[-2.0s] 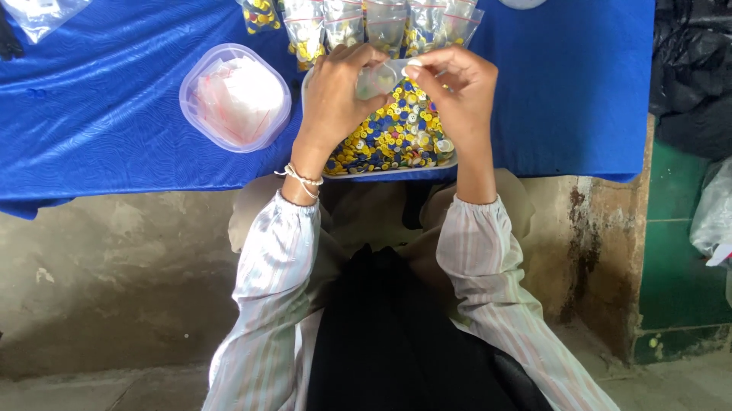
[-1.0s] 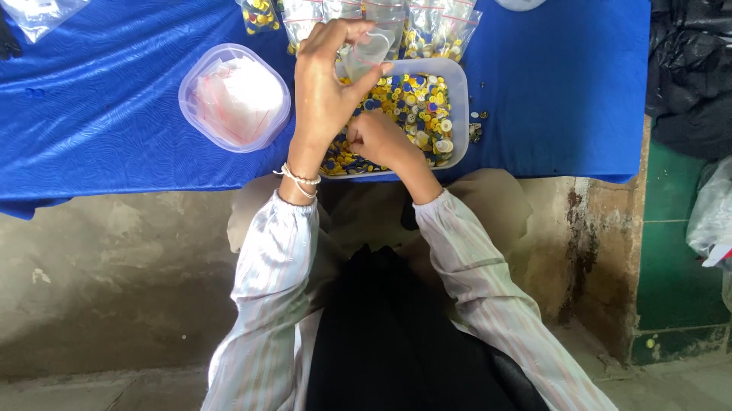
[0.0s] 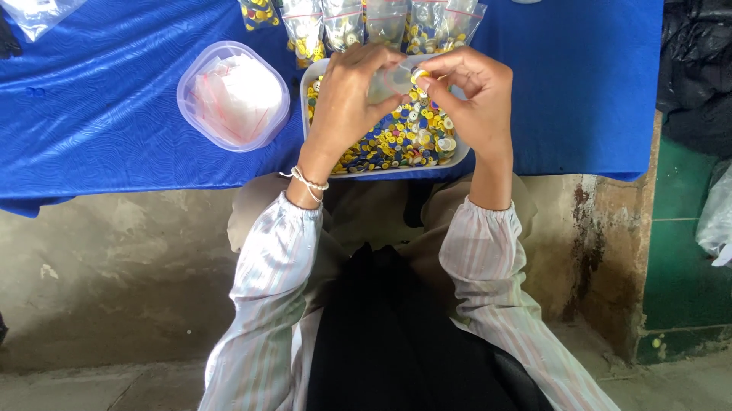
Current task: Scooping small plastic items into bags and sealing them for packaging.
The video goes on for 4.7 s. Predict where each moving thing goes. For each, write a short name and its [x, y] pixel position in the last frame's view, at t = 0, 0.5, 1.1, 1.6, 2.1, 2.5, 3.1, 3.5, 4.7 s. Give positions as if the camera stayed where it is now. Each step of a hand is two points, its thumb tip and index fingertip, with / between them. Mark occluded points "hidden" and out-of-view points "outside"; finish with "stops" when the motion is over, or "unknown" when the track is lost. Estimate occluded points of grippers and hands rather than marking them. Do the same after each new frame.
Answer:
small clear zip bag: [390, 82] [390, 84] [392, 87] [375, 67] [372, 57] [364, 54] [391, 86] stops
pinch of blue buttons: hidden hidden hidden hidden hidden [373, 122] [420, 77] hidden hidden
left hand: [406, 97]/[402, 65] [407, 99]/[400, 70] [408, 105]/[401, 69] [397, 80]/[384, 46] [395, 66]/[379, 36] [389, 62]/[370, 33] [408, 100]/[402, 70] stops
right hand: [419, 75]/[421, 67] [412, 83]/[417, 58] [413, 76]/[419, 62] [423, 64]/[421, 56] [355, 158]/[374, 148] [370, 126]/[372, 125] [422, 73]/[425, 63] [419, 73]/[417, 59] [420, 67]/[421, 57]

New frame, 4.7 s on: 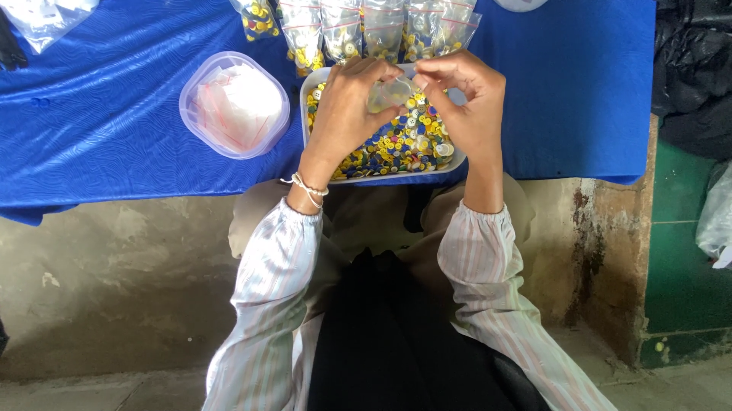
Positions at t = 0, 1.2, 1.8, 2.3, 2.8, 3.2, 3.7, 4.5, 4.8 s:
small clear zip bag: [389, 94] [368, 63] [386, 90] [388, 93] [380, 82] [357, 55] [356, 57] [385, 93] [385, 93]
left hand: [405, 110]/[399, 78] [388, 73]/[373, 45] [406, 106]/[398, 77] [409, 110]/[400, 79] [396, 95]/[390, 67] [376, 62]/[358, 35] [375, 64]/[359, 39] [400, 104]/[398, 80] [402, 105]/[398, 79]
right hand: [416, 74]/[417, 64] [348, 143]/[349, 148] [416, 72]/[424, 73] [411, 73]/[420, 72] [419, 66]/[422, 61] [355, 137]/[363, 144] [349, 137]/[360, 149] [411, 81]/[416, 72] [409, 82]/[409, 73]

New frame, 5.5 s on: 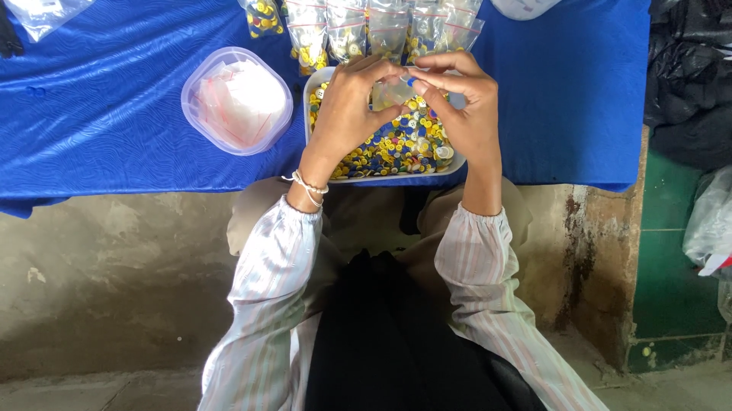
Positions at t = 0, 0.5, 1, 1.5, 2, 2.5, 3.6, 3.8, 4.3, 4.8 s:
small clear zip bag: [391, 92] [378, 70] [376, 71] [380, 73] [381, 79] [398, 101] [399, 94] [390, 84] [382, 78] [379, 75]
left hand: [408, 106]/[405, 78] [392, 85]/[385, 48] [393, 84]/[382, 50] [398, 86]/[386, 53] [396, 93]/[390, 59] [411, 121]/[410, 88] [415, 114]/[412, 79] [406, 101]/[403, 63] [401, 92]/[394, 55] [397, 90]/[391, 52]
right hand: [416, 81]/[409, 69] [380, 114]/[378, 125] [326, 152]/[326, 137] [322, 150]/[322, 134] [424, 106]/[422, 103] [431, 92]/[436, 79] [444, 62]/[441, 56] [401, 90]/[395, 101] [333, 131]/[331, 110] [380, 129]/[380, 132]

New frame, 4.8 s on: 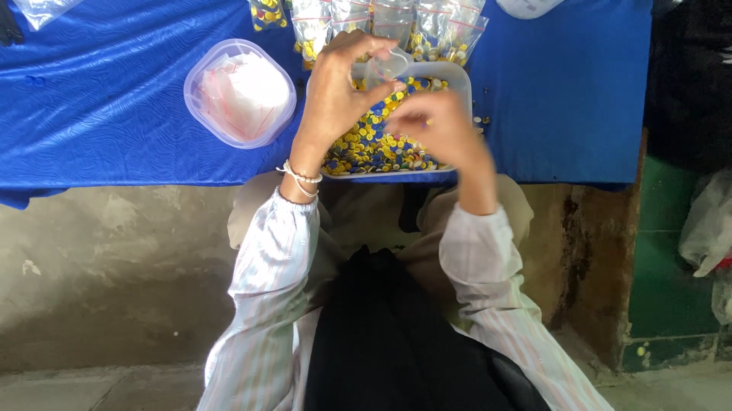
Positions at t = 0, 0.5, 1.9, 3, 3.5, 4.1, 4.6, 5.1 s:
small clear zip bag: [384, 69] [400, 84] [381, 65] [394, 86] [397, 80] [398, 80] [394, 80] [390, 71]
left hand: [402, 84]/[397, 45] [416, 104]/[415, 67] [397, 80]/[391, 43] [412, 103]/[409, 73] [405, 95]/[414, 64] [406, 98]/[415, 62] [406, 94]/[414, 60] [400, 88]/[408, 49]
right hand: [384, 123]/[384, 126] [425, 69]/[424, 65] [354, 138]/[359, 150] [413, 82]/[417, 76] [424, 75]/[425, 58] [417, 77]/[423, 60] [420, 68]/[413, 51] [414, 107]/[406, 107]

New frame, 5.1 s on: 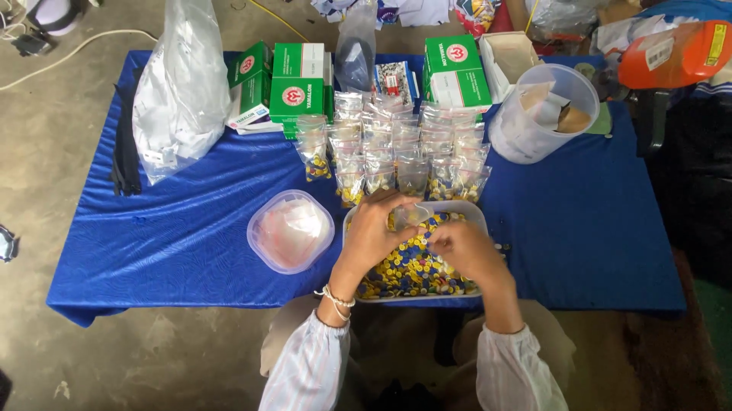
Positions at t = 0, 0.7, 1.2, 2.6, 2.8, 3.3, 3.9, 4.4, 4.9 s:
left hand: [417, 229]/[422, 201] [420, 227]/[419, 201] [423, 229]/[420, 199] [425, 237]/[429, 215] [421, 232]/[423, 206] [415, 219]/[415, 194] [426, 226]/[419, 196] [416, 224]/[415, 196] [417, 232]/[419, 207]
right hand: [433, 242]/[425, 242] [391, 277]/[395, 275] [406, 269]/[421, 267] [426, 218]/[425, 212] [444, 203]/[444, 200] [376, 279]/[384, 278] [390, 286]/[403, 294] [397, 262]/[398, 262] [442, 216]/[441, 203]

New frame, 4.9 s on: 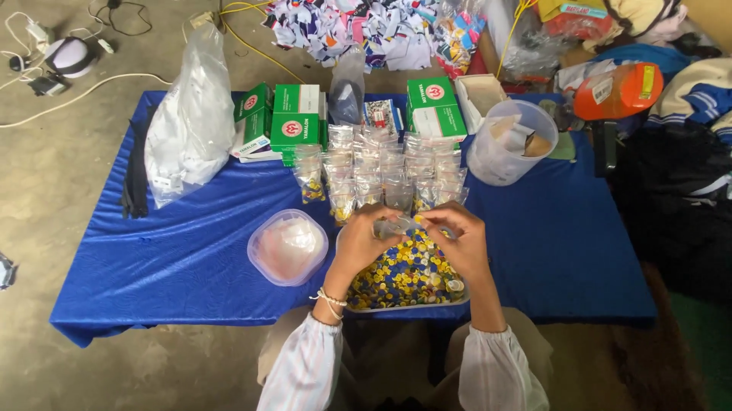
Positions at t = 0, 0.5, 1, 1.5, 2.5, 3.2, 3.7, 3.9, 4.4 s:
left hand: [402, 240]/[402, 218] [407, 243]/[407, 223] [402, 242]/[404, 217] [404, 227]/[399, 203] [398, 228]/[400, 205] [394, 229]/[398, 205] [403, 242]/[404, 222] [405, 246]/[405, 227] [398, 233]/[396, 209]
right hand: [423, 225]/[421, 213] [416, 224]/[412, 213] [416, 225]/[419, 216] [367, 300]/[384, 296] [373, 296]/[387, 296] [389, 274]/[384, 275] [417, 221]/[416, 216] [411, 223]/[410, 220] [403, 247]/[400, 248]

